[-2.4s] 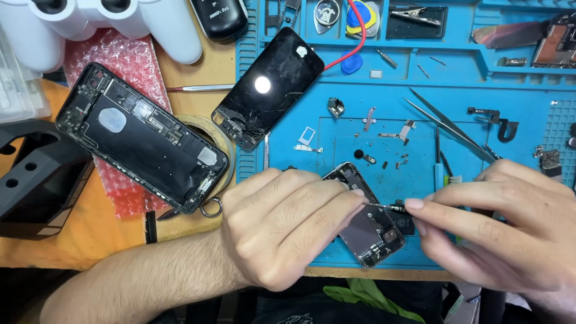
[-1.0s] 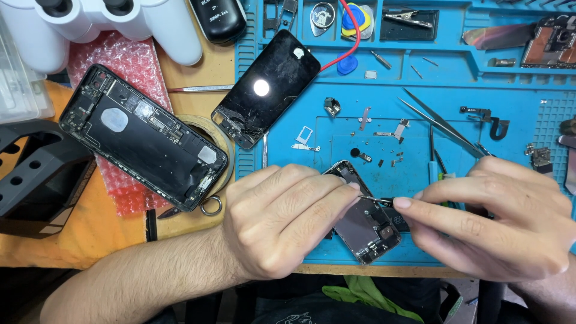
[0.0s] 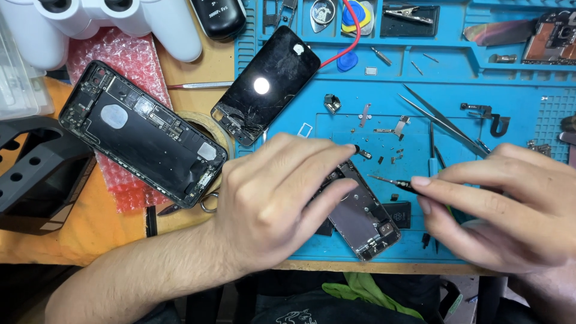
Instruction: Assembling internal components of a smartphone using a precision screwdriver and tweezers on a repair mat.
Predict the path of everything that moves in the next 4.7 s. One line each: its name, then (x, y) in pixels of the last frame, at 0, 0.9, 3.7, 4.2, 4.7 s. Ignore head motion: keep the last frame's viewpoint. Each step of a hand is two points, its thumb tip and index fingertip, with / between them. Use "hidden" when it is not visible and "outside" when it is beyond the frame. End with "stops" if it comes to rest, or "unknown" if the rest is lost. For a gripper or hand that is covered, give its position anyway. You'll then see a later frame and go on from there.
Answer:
silver phone rear housing: (356, 211) (364, 211) (385, 191) stops
black precision screwdriver: (430, 190) (442, 188) hidden hidden (389, 202)
left hand: (357, 175)/(347, 150) (339, 224)/(376, 137) (375, 210)/(366, 155) stops
right hand: (421, 193)/(415, 177) (429, 187)/(432, 167) unknown

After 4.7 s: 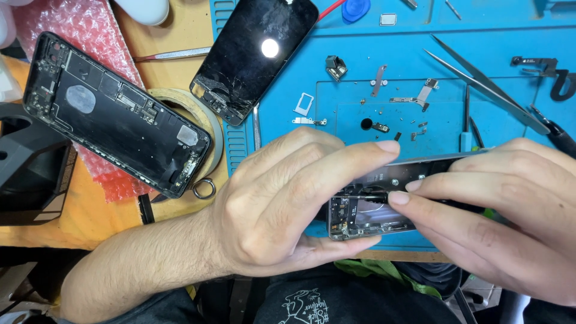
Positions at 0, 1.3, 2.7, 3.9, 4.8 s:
silver phone rear housing: (407, 195) (399, 198) (401, 203) (403, 208) (403, 209)
left hand: (390, 217)/(377, 148) (383, 220)/(376, 168) (387, 227)/(373, 175) (389, 229)/(379, 179) (390, 234)/(380, 184)
right hand: (415, 219)/(393, 190) (425, 204)/(388, 186) (399, 198)/(393, 190) (387, 216)/(396, 193) (399, 202)/(392, 199)

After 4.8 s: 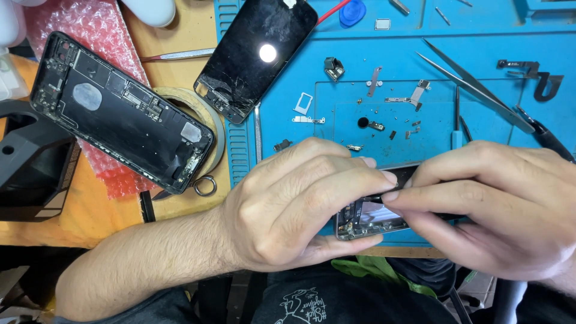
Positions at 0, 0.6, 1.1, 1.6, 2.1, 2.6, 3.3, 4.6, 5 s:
silver phone rear housing: (402, 200) (403, 200) (404, 201) (407, 202) (407, 202) (408, 202) (409, 207) (358, 292) (382, 243)
black precision screwdriver: (400, 199) (403, 200) (406, 201) (409, 200) (409, 202) (410, 201) (412, 203) hidden hidden
left hand: (390, 224)/(381, 176) (387, 226)/(382, 177) (392, 227)/(382, 177) (392, 232)/(384, 176) (396, 228)/(386, 178) (389, 228)/(385, 184) (390, 237)/(384, 189) outside/(352, 146) (340, 301)/(401, 157)
right hand: (398, 197)/(391, 194) (399, 207)/(390, 194) (397, 209)/(398, 194) (402, 202)/(404, 199) (408, 205)/(401, 202) (403, 198)/(404, 207) (402, 199)/(402, 210) (389, 182)/(398, 183) (434, 278)/(389, 212)

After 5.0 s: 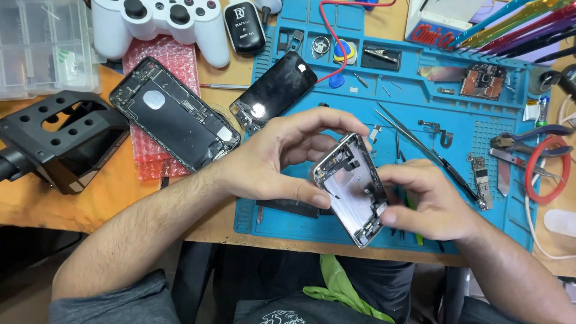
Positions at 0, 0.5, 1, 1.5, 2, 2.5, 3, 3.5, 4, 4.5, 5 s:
silver phone rear housing: (352, 190) (363, 143) (353, 180) (338, 190) (309, 110) (302, 110) (303, 114) stops
thin copper-colored metal strip: (346, 121) (346, 121) (346, 121) (346, 121) (346, 121) (346, 121) hidden hidden hidden hidden (368, 125)
left hand: (330, 207)/(362, 131) (339, 150)/(337, 144) (336, 156)/(361, 144) (331, 159)/(357, 157) (286, 94)/(301, 79) (282, 92)/(299, 80) (290, 97)/(302, 79) (293, 99)/(305, 82) (292, 100)/(304, 80) stops
right hand: (381, 216)/(355, 189) (363, 204)/(368, 155) (390, 203)/(381, 117) (386, 221)/(385, 154) (370, 135)/(375, 122) (355, 122)/(343, 100) (340, 114)/(338, 110) (335, 118)/(336, 116) (345, 117)/(341, 107) (334, 120)/(327, 121) (370, 111)/(358, 96)

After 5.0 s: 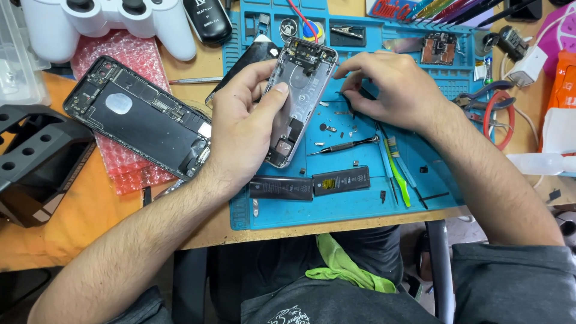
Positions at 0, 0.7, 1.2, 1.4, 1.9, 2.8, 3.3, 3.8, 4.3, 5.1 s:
silver phone rear housing: (296, 102) (293, 101) (294, 102) (295, 104) (302, 106) (322, 112) (333, 113) (336, 100) (326, 83) (320, 93)
left hand: (282, 86)/(286, 66) (279, 84)/(287, 68) (282, 84)/(287, 66) (283, 87)/(292, 70) (280, 90)/(293, 70) (307, 106)/(311, 81) (318, 112)/(326, 100) (334, 147)/(329, 99) (327, 136)/(323, 79) (330, 137)/(319, 86)
right hand: (351, 91)/(339, 76) (330, 102)/(325, 95) (325, 104)/(340, 107) (325, 108)/(343, 111) (326, 109)/(330, 95) (382, 97)/(384, 104) (388, 96)/(376, 92) (393, 87)/(380, 87) (390, 85)/(383, 86) (387, 88)/(384, 93)

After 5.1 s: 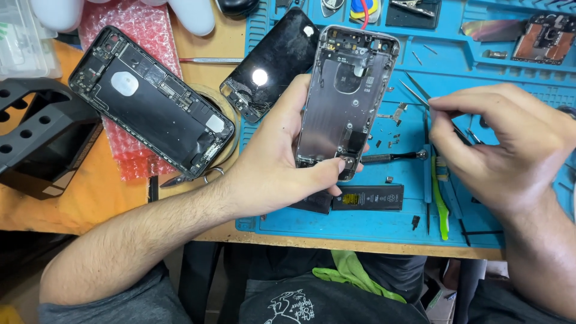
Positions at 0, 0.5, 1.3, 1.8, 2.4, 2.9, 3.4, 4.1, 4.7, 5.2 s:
silver phone rear housing: (346, 102) (353, 134) (350, 168) (350, 188) (347, 196) (342, 198) (341, 196) (336, 206) (340, 205) (344, 199)
tiny silver bracket: (430, 105) (437, 134) (431, 144) (405, 148) (398, 167) (376, 192) (378, 186) (348, 174) (351, 172) (356, 167)
left hand: (348, 162)/(347, 92) (336, 124)/(354, 121) (344, 139)/(329, 166) (356, 163)/(347, 188) (359, 173)/(348, 196) (357, 175)/(322, 193) (354, 181)/(347, 189) (347, 188)/(343, 191) (348, 177)/(334, 192) (346, 174)/(330, 182)
right hand: (444, 97)/(439, 105) (441, 141)/(459, 134) (434, 137)/(442, 138) (406, 144)/(421, 143) (405, 158)/(409, 160) (404, 207)/(385, 184) (387, 187)/(388, 177) (349, 174)/(354, 174) (352, 178)/(358, 171) (365, 167)/(365, 163)

